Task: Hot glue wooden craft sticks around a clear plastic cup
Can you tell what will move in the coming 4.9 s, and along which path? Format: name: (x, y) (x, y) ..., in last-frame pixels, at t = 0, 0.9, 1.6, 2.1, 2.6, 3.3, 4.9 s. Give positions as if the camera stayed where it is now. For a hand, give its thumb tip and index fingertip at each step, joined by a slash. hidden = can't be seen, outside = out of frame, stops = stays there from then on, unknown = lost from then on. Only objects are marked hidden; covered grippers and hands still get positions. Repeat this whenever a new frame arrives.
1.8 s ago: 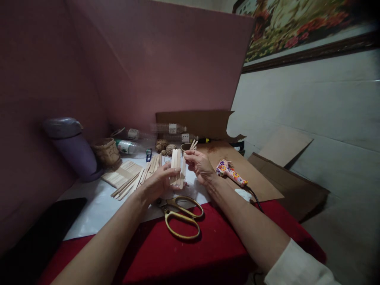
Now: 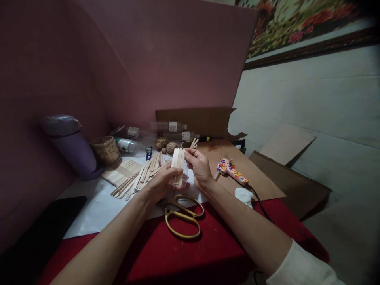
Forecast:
clear plastic cup with craft sticks glued on: (178, 169) (175, 166) (167, 158) (167, 158) (168, 158) (169, 158) (164, 158)
wooden craft stick: (181, 166) (188, 166) (182, 174) stops
floral hot glue gun: (230, 169) (230, 169) (230, 169) (228, 168) (228, 165) (243, 135) hidden
left hand: (185, 170)/(183, 166) (181, 166)/(181, 163) (166, 155)/(169, 155) (167, 155)/(170, 156) (169, 156)/(170, 157) (170, 153)/(171, 157) (161, 149)/(175, 155)
right hand: (183, 151)/(185, 151) (192, 149)/(194, 151) (182, 163)/(181, 162) (228, 176)/(232, 172) (227, 167)/(228, 170) (235, 141)/(233, 146) unknown

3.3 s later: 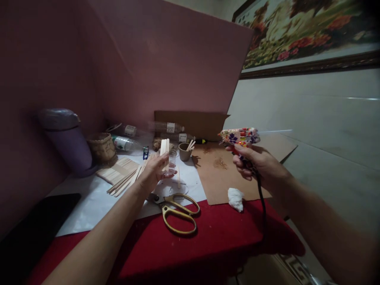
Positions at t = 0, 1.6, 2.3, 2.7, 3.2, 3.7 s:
clear plastic cup with craft sticks glued on: (168, 158) (165, 157) (178, 161) (175, 164) stops
floral hot glue gun: (240, 139) hidden (191, 163) (194, 168) stops
left hand: (170, 153)/(170, 157) (162, 149)/(175, 155) (177, 161)/(186, 159) (173, 160)/(184, 160) stops

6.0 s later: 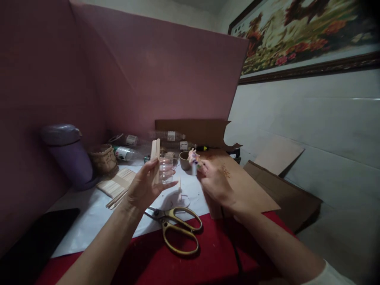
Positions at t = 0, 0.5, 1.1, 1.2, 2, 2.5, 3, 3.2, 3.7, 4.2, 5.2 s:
clear plastic cup with craft sticks glued on: (163, 165) (156, 165) (167, 174) (166, 170) (163, 167) (162, 168) (165, 171) stops
floral hot glue gun: (195, 161) (208, 154) (205, 163) (208, 162) (189, 184) stops
left hand: (159, 160)/(168, 161) (151, 157)/(166, 162) (162, 165)/(178, 167) (162, 163)/(173, 165) (160, 161)/(166, 165) (160, 161)/(165, 165) (164, 163)/(169, 166) stops
right hand: (197, 171)/(195, 169) (198, 163)/(196, 168) (196, 169)/(191, 167) (198, 168)/(194, 169) (183, 192)/(187, 208) (183, 194)/(187, 212) (183, 194)/(182, 204) (182, 195)/(187, 210) (183, 194)/(186, 211) (182, 194)/(185, 208) (183, 192)/(187, 211)

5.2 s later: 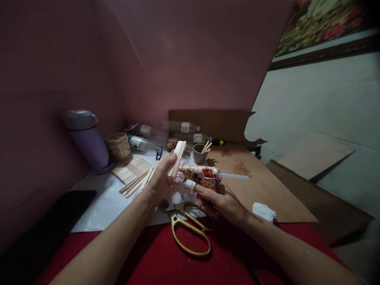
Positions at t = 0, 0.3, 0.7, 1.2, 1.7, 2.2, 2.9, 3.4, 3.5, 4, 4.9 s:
floral hot glue gun: (201, 177) (202, 175) (203, 173) (205, 172) (207, 170) (209, 168) (210, 167) (210, 167) (210, 167) (212, 166) (214, 164)
left hand: (178, 154)/(182, 157) (179, 155)/(182, 158) (180, 156)/(184, 159) (181, 156)/(185, 160) (181, 157)/(186, 159) (181, 157)/(187, 160) (182, 157)/(188, 160) (181, 158)/(190, 162) stops
right hand: (195, 186)/(199, 206) (195, 184)/(199, 203) (197, 182)/(201, 204) (198, 179)/(202, 202) (199, 178)/(202, 201) (200, 176)/(204, 199) (201, 174)/(203, 197) (202, 174)/(204, 197) (201, 174)/(204, 197) (203, 173)/(205, 196) (204, 171)/(205, 191)

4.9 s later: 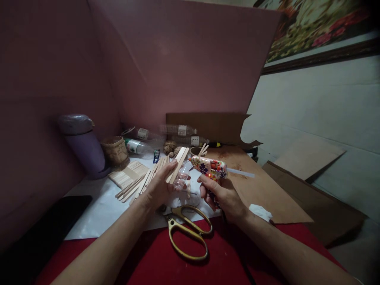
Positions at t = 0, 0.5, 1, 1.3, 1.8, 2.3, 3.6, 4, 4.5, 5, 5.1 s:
clear plastic cup with craft sticks glued on: (179, 169) (181, 171) (169, 157) (158, 153) (163, 154) (174, 161) (184, 170) (184, 170) (184, 171) stops
wooden craft stick: (189, 186) (189, 186) (189, 186) (189, 186) (190, 176) (191, 164) (192, 167) (192, 167) stops
floral hot glue gun: (209, 168) (211, 168) (231, 170) (224, 175) (239, 179) stops
left hand: (178, 162)/(186, 166) (179, 163)/(186, 167) (165, 151)/(174, 155) (153, 145)/(164, 149) (159, 149)/(167, 151) (172, 156)/(178, 158) (184, 164)/(191, 167) (184, 164)/(192, 167) (190, 168)/(191, 166) (194, 173)/(191, 167) (194, 172)/(191, 167)
right hand: (200, 174)/(201, 194) (205, 175)/(198, 183) (230, 173)/(233, 175) (220, 174)/(223, 178) (187, 185)/(184, 180) (191, 158)/(196, 144) (193, 160)/(197, 149) (192, 160)/(197, 149) (192, 160)/(196, 150) stops

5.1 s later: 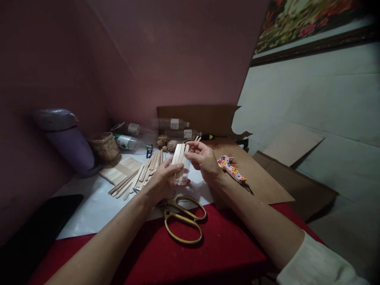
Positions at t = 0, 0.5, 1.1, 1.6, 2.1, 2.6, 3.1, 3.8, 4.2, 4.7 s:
clear plastic cup with craft sticks glued on: (179, 165) (180, 165) (180, 166) (176, 161) (178, 161) (179, 162) (180, 164) (180, 164) (171, 157) (169, 158)
wooden craft stick: (184, 162) (184, 162) (184, 163) (181, 160) (183, 161) (184, 162) (184, 164) (184, 164) (175, 156) (172, 154)
left hand: (186, 164)/(184, 159) (187, 165)/(183, 159) (187, 166)/(182, 160) (184, 163)/(175, 153) (185, 165)/(175, 153) (186, 166)/(177, 155) (188, 166)/(181, 157) (188, 166)/(181, 157) (179, 159)/(173, 152) (175, 157)/(172, 153)
right hand: (183, 152)/(187, 144) (183, 153)/(188, 145) (185, 149)/(188, 145) (182, 149)/(186, 154) (184, 148)/(186, 154) (197, 137)/(199, 144) (186, 144)/(189, 153) (188, 144)/(188, 155) (182, 163)/(171, 156) (182, 163)/(170, 153)

